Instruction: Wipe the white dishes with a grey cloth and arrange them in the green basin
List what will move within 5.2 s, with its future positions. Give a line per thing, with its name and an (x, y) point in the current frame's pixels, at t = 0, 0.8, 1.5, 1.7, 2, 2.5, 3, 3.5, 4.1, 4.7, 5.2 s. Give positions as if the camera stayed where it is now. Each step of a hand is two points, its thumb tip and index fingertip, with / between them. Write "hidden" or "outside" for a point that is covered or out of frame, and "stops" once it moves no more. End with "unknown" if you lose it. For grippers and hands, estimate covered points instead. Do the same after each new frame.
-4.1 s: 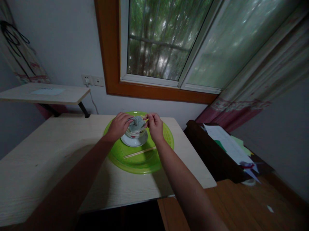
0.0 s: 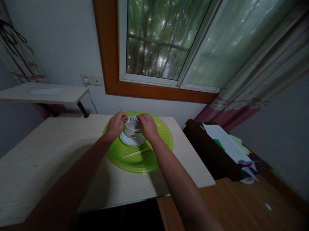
grey cloth: (135, 123) (137, 122) (138, 121) (140, 120) (147, 119) (149, 114) (142, 118) (142, 119) (138, 123) (136, 120) (135, 118)
pair of wooden chopsticks: (143, 121) (141, 118) (131, 116) (125, 115) (125, 112) (132, 116) (134, 113) (134, 114) (136, 118) (133, 117) (131, 116)
left hand: (125, 117)/(127, 118) (125, 116)/(126, 117) (113, 111)/(110, 110) (107, 111)/(103, 109) (104, 111)/(104, 109) (116, 112)/(119, 111) (125, 113)/(125, 113) (129, 116)/(127, 114) (129, 116)/(127, 117) (125, 112)/(123, 115) (123, 111)/(122, 114)
right hand: (137, 121)/(135, 118) (139, 121)/(138, 118) (139, 120)/(138, 117) (143, 118)/(141, 116) (152, 114)/(151, 113) (152, 113)/(151, 111) (145, 115)/(144, 114) (148, 114)/(150, 109) (141, 117)/(140, 118) (140, 127)/(135, 115) (142, 125)/(136, 112)

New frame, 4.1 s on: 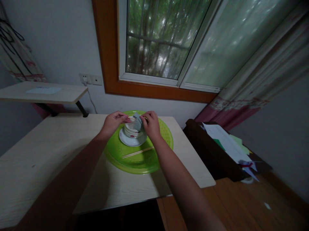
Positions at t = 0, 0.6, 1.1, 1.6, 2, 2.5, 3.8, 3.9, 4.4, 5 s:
grey cloth: (138, 123) (136, 120) (135, 117) (141, 114) (142, 116) (142, 119) (133, 128) (132, 128) stops
pair of wooden chopsticks: (136, 118) (133, 117) (131, 116) (135, 118) (136, 122) (136, 124) (137, 124) (137, 124) (130, 122) (136, 127)
left hand: (129, 115)/(127, 117) (125, 112)/(123, 114) (123, 110)/(122, 113) (125, 112)/(123, 115) (126, 114)/(124, 117) (127, 114)/(124, 117) (130, 119)/(129, 120) (130, 119)/(129, 120) (116, 108)/(116, 112) (131, 119)/(128, 121)
right hand: (141, 117)/(140, 118) (140, 127)/(135, 115) (142, 125)/(136, 112) (146, 116)/(144, 114) (149, 115)/(146, 115) (150, 115)/(146, 116) (133, 124)/(132, 121) (133, 124)/(132, 122) (136, 127)/(134, 123) (134, 128)/(135, 118)

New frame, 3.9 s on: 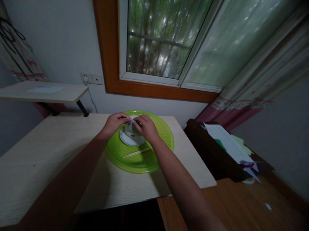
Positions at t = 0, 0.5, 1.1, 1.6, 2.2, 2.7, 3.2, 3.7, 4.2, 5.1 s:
grey cloth: (133, 128) (132, 130) (131, 130) (134, 129) (135, 128) (133, 127) (134, 126) (134, 127) (136, 125) (142, 122)
pair of wooden chopsticks: (138, 124) (131, 121) (137, 127) (129, 121) (134, 120) (137, 121) (136, 120) (142, 123) (128, 115) (136, 116)
left hand: (131, 119)/(129, 119) (116, 107)/(116, 111) (131, 119)/(129, 120) (116, 107)/(115, 110) (124, 111)/(121, 113) (129, 116)/(127, 117) (126, 114)/(125, 116) (129, 118)/(128, 120) (112, 108)/(109, 106) (126, 116)/(126, 117)
right hand: (134, 123)/(132, 122) (137, 127)/(135, 123) (135, 128)/(136, 117) (135, 127)/(132, 123) (136, 123)/(134, 121) (135, 123)/(133, 119) (138, 121)/(137, 119) (136, 122)/(134, 119) (139, 120)/(138, 118) (148, 115)/(148, 114)

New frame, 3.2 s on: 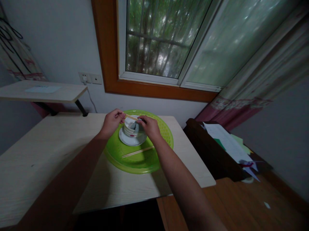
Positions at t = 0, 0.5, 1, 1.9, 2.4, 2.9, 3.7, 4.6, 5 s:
grey cloth: (134, 126) (133, 126) (135, 125) (141, 122) (158, 119) (156, 122) (154, 122) stops
pair of wooden chopsticks: (135, 119) (140, 123) (127, 115) (135, 116) (144, 131) (139, 142) (141, 147) stops
pair of wooden chopsticks: (139, 152) (139, 152) (139, 152) (139, 152) (139, 152) (139, 152) (139, 152) (142, 152) (135, 136)
left hand: (125, 114)/(124, 115) (128, 117)/(127, 120) (111, 107)/(108, 106) (125, 116)/(125, 116) (133, 127)/(133, 128) (134, 141)/(135, 142) (134, 147)/(132, 149) (127, 150)/(127, 150) (123, 132)/(121, 135)
right hand: (138, 121)/(136, 119) (135, 122)/(133, 118) (138, 120)/(137, 118) (147, 115)/(147, 114) (168, 111)/(168, 110) (164, 111)/(165, 110) (160, 111)/(160, 111) stops

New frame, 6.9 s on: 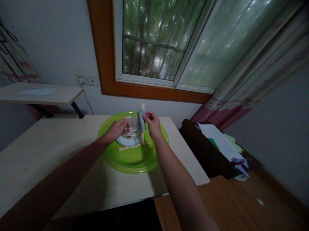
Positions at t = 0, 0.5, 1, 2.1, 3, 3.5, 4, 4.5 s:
grey cloth: (141, 121) (131, 123) (129, 124) (130, 126) (132, 125) stops
pair of wooden chopsticks: (143, 123) (134, 120) (130, 121) (135, 125) (114, 119) (116, 119) stops
left hand: (129, 119)/(130, 127) (126, 117)/(126, 115) (118, 114)/(117, 116) (128, 121)/(127, 124) (98, 110)/(98, 114) (100, 110)/(100, 114) stops
right hand: (143, 115)/(146, 114) (135, 121)/(133, 119) (133, 122)/(130, 121) (133, 124)/(130, 123) (135, 124)/(134, 122) stops

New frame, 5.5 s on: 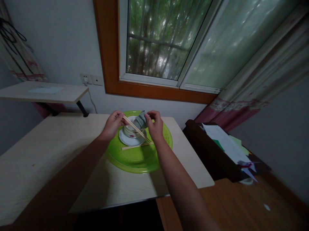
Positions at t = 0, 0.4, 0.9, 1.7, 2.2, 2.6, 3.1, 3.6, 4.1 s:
grey cloth: (140, 121) (135, 127) (134, 127) (136, 125) (132, 131) stops
pair of wooden chopsticks: (135, 128) (135, 127) (132, 122) (133, 125) (134, 122) (137, 124) stops
left hand: (124, 113)/(123, 116) (126, 113)/(124, 116) (120, 110)/(119, 114) (123, 113)/(122, 116) (124, 113)/(121, 116) (129, 118)/(128, 119) (127, 117)/(126, 119) (131, 121)/(130, 122) (132, 122)/(131, 124)
right hand: (147, 115)/(148, 114) (138, 121)/(137, 122) (135, 129)/(134, 119) (141, 119)/(137, 119) (134, 124)/(135, 122) (135, 123)/(135, 123) stops

